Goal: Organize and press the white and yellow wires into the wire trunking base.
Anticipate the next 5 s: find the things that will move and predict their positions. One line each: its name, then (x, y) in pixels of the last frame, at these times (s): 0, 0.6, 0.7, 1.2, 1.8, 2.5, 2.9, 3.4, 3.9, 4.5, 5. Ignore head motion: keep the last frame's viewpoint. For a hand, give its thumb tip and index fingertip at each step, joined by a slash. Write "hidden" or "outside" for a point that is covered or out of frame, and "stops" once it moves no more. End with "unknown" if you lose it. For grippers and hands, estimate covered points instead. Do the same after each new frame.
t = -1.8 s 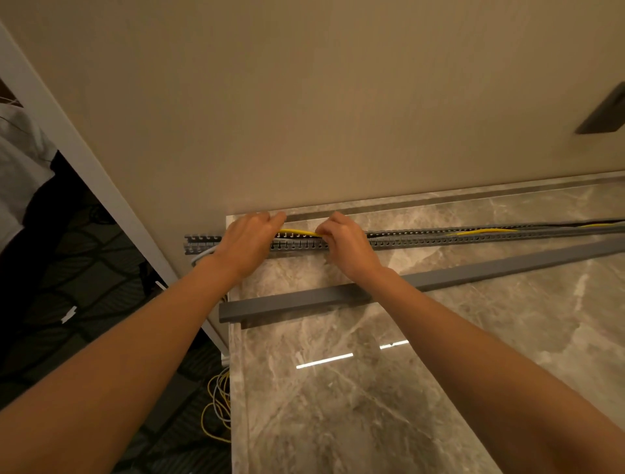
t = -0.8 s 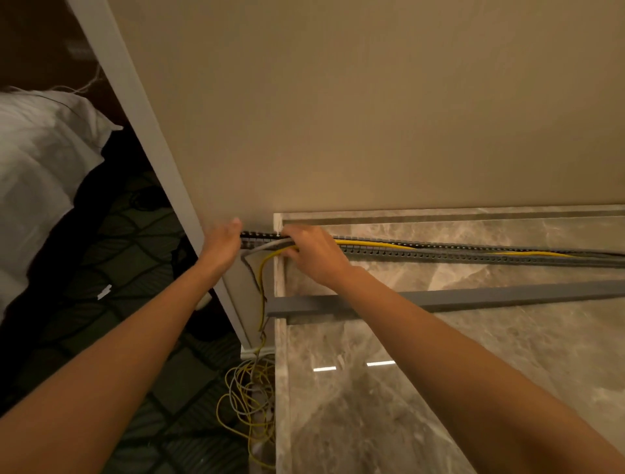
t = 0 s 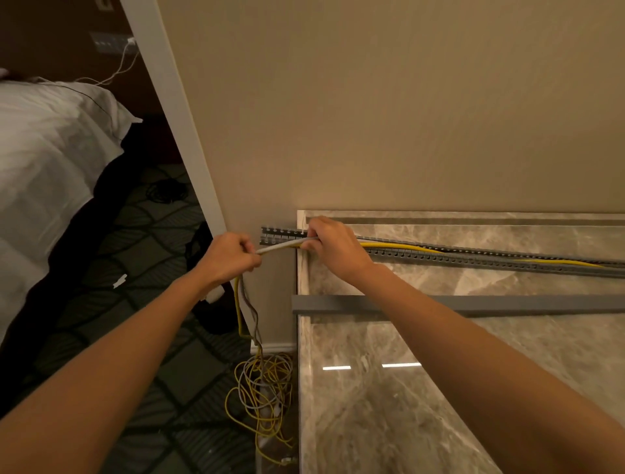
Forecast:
grey slotted trunking base: (454, 258) (457, 259) (458, 259) (462, 261) (462, 261) (461, 263) (464, 263) (472, 263) (469, 264) (475, 262) (486, 262)
yellow wire: (381, 244) (384, 243) (385, 244) (392, 246) (397, 248) (303, 242) (304, 243) (323, 244) (426, 256) (379, 251) (386, 246)
greyish-white wire: (280, 245) (284, 229) (283, 229) (290, 230) (292, 232) (300, 235) (300, 237) (324, 239) (338, 247) (364, 252) (280, 239)
left hand: (259, 260)/(257, 261) (268, 228)/(273, 230) (267, 231)/(274, 237) (269, 233)/(261, 232) (276, 224)/(267, 230) (280, 229)/(265, 229) (281, 236)/(280, 231) (307, 236)/(309, 239) (322, 245)/(325, 240) (351, 245)/(359, 241) (369, 244)/(376, 238)
right hand: (303, 241)/(311, 242) (303, 233)/(310, 234) (303, 234)/(310, 236) (318, 233)/(320, 234) (321, 236)/(319, 236) (330, 242)/(323, 238) (332, 241)/(323, 235) (348, 242)/(342, 240) (368, 239)/(353, 239) (411, 258)/(411, 260) (456, 264)/(443, 253)

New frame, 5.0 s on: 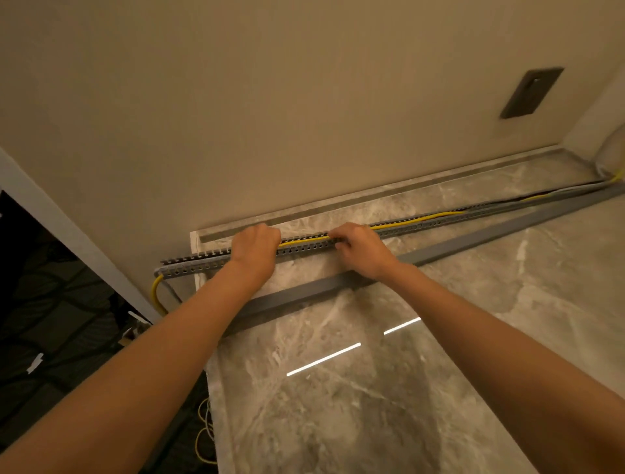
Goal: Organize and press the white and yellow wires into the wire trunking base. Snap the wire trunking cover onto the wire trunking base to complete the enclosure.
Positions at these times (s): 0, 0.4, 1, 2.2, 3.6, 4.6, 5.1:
grey slotted trunking base: (391, 231) (369, 231) (369, 231) (379, 234) (402, 228) stops
smooth grey trunking cover: (415, 257) (416, 258) (441, 246) (473, 226) (506, 212) stops
yellow wire: (308, 240) outside stops
greyish-white wire: (200, 263) outside stops
left hand: (259, 246)/(267, 239) (401, 269)/(388, 257) (509, 233)/(504, 221) (564, 203)/(549, 193) (587, 186)/(577, 181) (595, 191)/(582, 180) (594, 190)/(580, 188)
right hand: (341, 243)/(331, 235) (449, 258)/(433, 244) (550, 230)/(527, 217) (600, 197)/(594, 187) (614, 182)/(612, 176) (611, 193)/(597, 186) (608, 193)/(593, 184)

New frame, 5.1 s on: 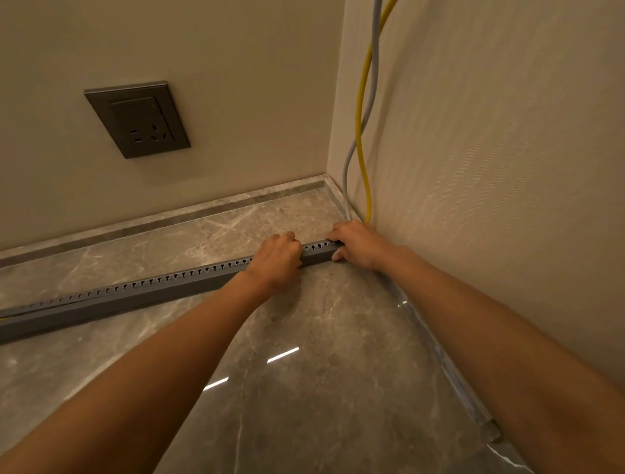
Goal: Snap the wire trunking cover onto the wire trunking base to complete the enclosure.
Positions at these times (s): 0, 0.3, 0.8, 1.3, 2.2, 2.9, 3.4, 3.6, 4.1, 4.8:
grey slotted trunking base: (176, 277) (175, 277) (182, 279) (182, 277) (151, 278) (112, 284) (159, 273) (162, 271) (157, 272) (125, 285)
smooth grey trunking cover: (176, 290) (175, 291) (182, 293) (183, 291) (152, 291) (95, 301) (166, 283) (166, 282) (165, 281) (124, 274)
left hand: (298, 253)/(294, 247) (304, 255)/(296, 245) (316, 254)/(306, 249) (310, 261)/(301, 249) (259, 261)/(255, 251) (202, 270)/(202, 259) (150, 290)/(151, 274) (151, 287)/(153, 273) (148, 280)/(153, 268) (200, 251)/(207, 243)
right hand: (329, 254)/(325, 238) (331, 255)/(325, 240) (334, 258)/(326, 245) (334, 258)/(328, 245) (286, 261)/(289, 246) (225, 269)/(229, 256) (197, 281)/(208, 265) (196, 279)/(207, 266) (177, 276)/(188, 263) (288, 249)/(282, 221)

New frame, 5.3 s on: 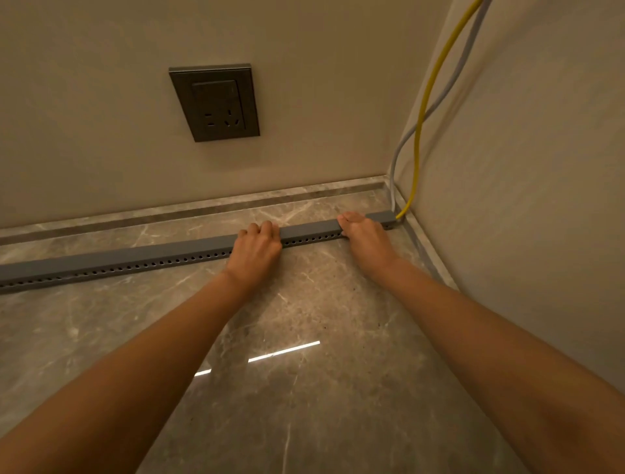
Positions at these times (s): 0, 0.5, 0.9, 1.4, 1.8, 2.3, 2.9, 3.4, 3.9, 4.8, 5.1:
grey slotted trunking base: (200, 257) (170, 263) (166, 263) (117, 279) (116, 269) (114, 272) (72, 274) (47, 277) outside (57, 276) (34, 278)
smooth grey trunking cover: (200, 246) (168, 251) (165, 252) (118, 269) (119, 283) (114, 285) (73, 289) (46, 291) outside (69, 288) (44, 290)
left hand: (268, 241)/(271, 218) (242, 247)/(241, 231) (150, 264)/(148, 248) (106, 276)/(101, 261) (101, 285)/(104, 262) (92, 279)/(95, 276) (24, 290)/(41, 275) (22, 283)/(29, 279) outside outside outside
right hand: (349, 229)/(340, 216) (292, 237)/(291, 225) (214, 250)/(223, 242) (165, 274)/(165, 256) (131, 283)/(145, 261) (131, 282)/(146, 270) (81, 282)/(98, 270) (50, 287)/(67, 274) outside/(7, 287) outside/(2, 287) outside

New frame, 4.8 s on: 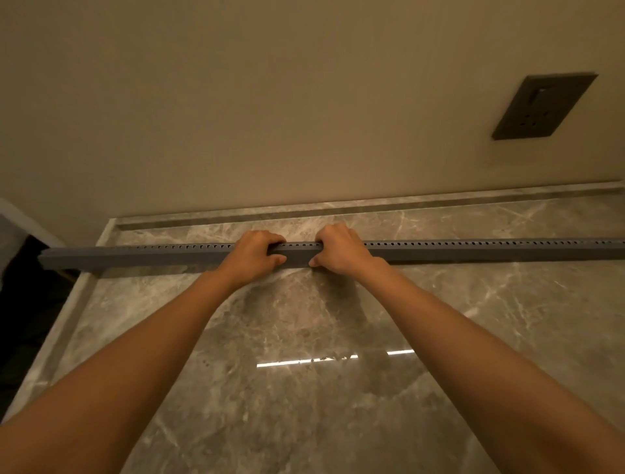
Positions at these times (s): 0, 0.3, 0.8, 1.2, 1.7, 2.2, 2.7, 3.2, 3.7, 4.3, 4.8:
grey slotted trunking base: (371, 244) (355, 244) (320, 244) (315, 243) (282, 243) (277, 244) (244, 244) (231, 246) (264, 247) (336, 251) (389, 252)
smooth grey trunking cover: (381, 255) (362, 255) (319, 254) (319, 253) (282, 253) (277, 256) (244, 255) (231, 258) (263, 259) (337, 241) (392, 242)
left hand: (284, 255)/(286, 247) (254, 256)/(251, 247) (224, 252)/(226, 245) (228, 248)/(229, 243) (165, 252)/(168, 243) (172, 251)/(167, 250) (89, 257)/(97, 239) (81, 254)/(88, 237) (131, 277)/(142, 259) (221, 245)/(220, 235) (352, 243)/(356, 236)
right hand: (308, 260)/(318, 249) (288, 258)/(297, 253) (243, 255)/(252, 250) (248, 254)/(256, 248) (184, 252)/(192, 245) (194, 254)/(196, 244) (124, 258)/(137, 255) (109, 257)/(123, 252) (200, 258)/(202, 236) (287, 248)/(284, 239) (464, 259)/(458, 232)

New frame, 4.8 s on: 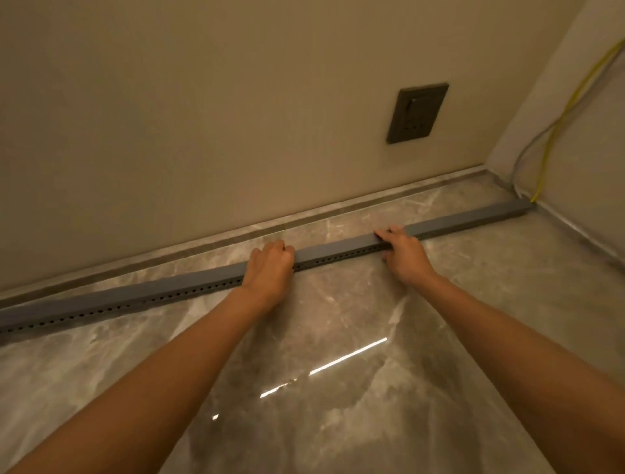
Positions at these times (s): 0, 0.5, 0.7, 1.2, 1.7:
grey slotted trunking base: (322, 261) (333, 242) (328, 237) (328, 225) (344, 220)
smooth grey trunking cover: (322, 251) (332, 234) (328, 229) (327, 217) (342, 212)
left hand: (285, 261)/(288, 253) (285, 249)/(284, 241) (279, 246)/(279, 237) (270, 273)/(279, 254) (306, 226)/(303, 224)
right hand: (388, 252)/(377, 229) (391, 221)/(388, 219) (386, 215)/(384, 210) (386, 204)/(387, 205) (385, 201)/(384, 202)

